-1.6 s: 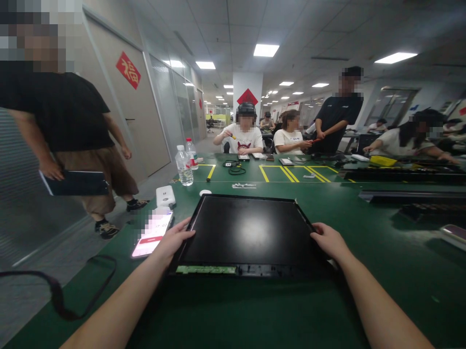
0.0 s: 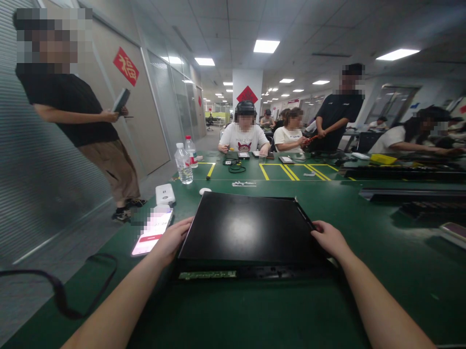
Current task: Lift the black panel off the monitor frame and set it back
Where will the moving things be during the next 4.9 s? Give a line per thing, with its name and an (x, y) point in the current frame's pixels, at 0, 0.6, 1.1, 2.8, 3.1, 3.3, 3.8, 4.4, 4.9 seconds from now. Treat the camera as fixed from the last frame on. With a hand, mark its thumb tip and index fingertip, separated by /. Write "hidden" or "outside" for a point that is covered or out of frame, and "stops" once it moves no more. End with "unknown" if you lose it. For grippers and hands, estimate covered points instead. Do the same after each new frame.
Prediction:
thin black display panel: (249, 226) (249, 225) (252, 220) (300, 201) (327, 199) (334, 203) (342, 205) (340, 205) (338, 205)
left hand: (194, 227)/(200, 217) (203, 227)/(201, 216) (201, 222)/(200, 211) (205, 232)/(207, 223) (207, 242)/(210, 229) stops
right hand: (313, 232)/(309, 226) (313, 232)/(310, 226) (312, 226)/(310, 221) (342, 215)/(341, 214) (347, 217)/(359, 217) (351, 217)/(363, 217) (354, 219)/(367, 219) (345, 222)/(361, 224) (341, 223)/(356, 225)

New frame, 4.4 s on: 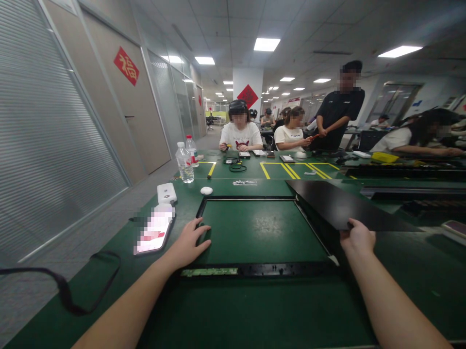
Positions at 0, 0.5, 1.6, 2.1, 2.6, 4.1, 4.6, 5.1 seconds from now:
thin black display panel: (341, 203) (339, 203) (338, 202) (337, 202) (337, 202) (274, 208) (255, 215) (238, 214)
left hand: (210, 241)/(211, 229) (210, 241)/(211, 229) (210, 242)/(211, 229) (209, 241)/(210, 229) (209, 241)/(210, 229) (194, 214)/(199, 211) (189, 218)/(193, 213) (180, 214)/(181, 209)
right hand: (346, 220)/(362, 222) (342, 221)/(357, 223) (339, 221)/(350, 219) (338, 219)/(345, 219) (338, 220)/(343, 218) (334, 218)/(330, 214) (316, 222)/(311, 215) (311, 223)/(306, 214)

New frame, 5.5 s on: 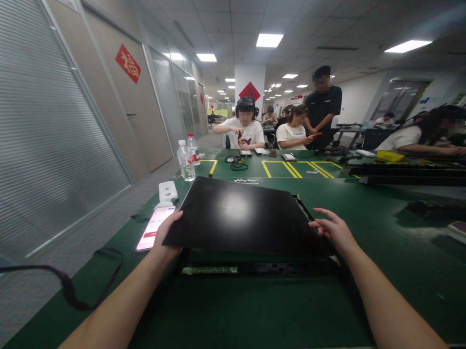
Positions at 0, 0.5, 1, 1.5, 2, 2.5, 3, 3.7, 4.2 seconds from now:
thin black display panel: (240, 212) (247, 216) (249, 218) stops
left hand: (185, 213)/(187, 209) (193, 216)/(197, 211) (198, 217)/(200, 213) (198, 217)/(201, 215) (201, 217)/(202, 214) (203, 218)/(203, 211) stops
right hand: (315, 220)/(313, 211) (319, 216)/(318, 213) (319, 216)/(318, 214) (318, 218)/(317, 215) (317, 219)/(316, 217) (314, 221)/(313, 220) stops

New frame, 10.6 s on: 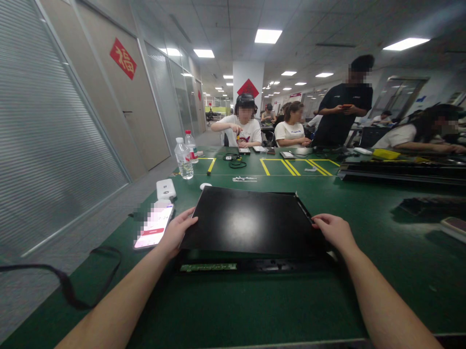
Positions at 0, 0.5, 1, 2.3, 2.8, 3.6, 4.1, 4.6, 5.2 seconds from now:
left hand: (199, 219)/(200, 208) (199, 217)/(199, 206) (198, 217)/(199, 208) (201, 227)/(199, 220) (202, 227)/(200, 220) (204, 235)/(205, 219) (204, 259)/(216, 237) (205, 260)/(215, 243) (196, 227)/(193, 222)

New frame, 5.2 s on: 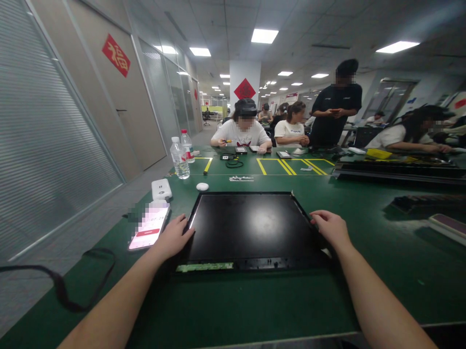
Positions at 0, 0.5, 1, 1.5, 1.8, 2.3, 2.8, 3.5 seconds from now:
thin black display panel: (246, 224) (246, 224) (246, 222) (247, 221) (245, 220) (245, 219) (246, 218) (248, 211)
left hand: (193, 227)/(189, 222) (190, 219)/(195, 216) (194, 217)/(192, 210) (195, 220)/(197, 211) (193, 223)/(197, 209) (197, 220)/(197, 211) (199, 221)/(196, 208) (198, 216)/(195, 199)

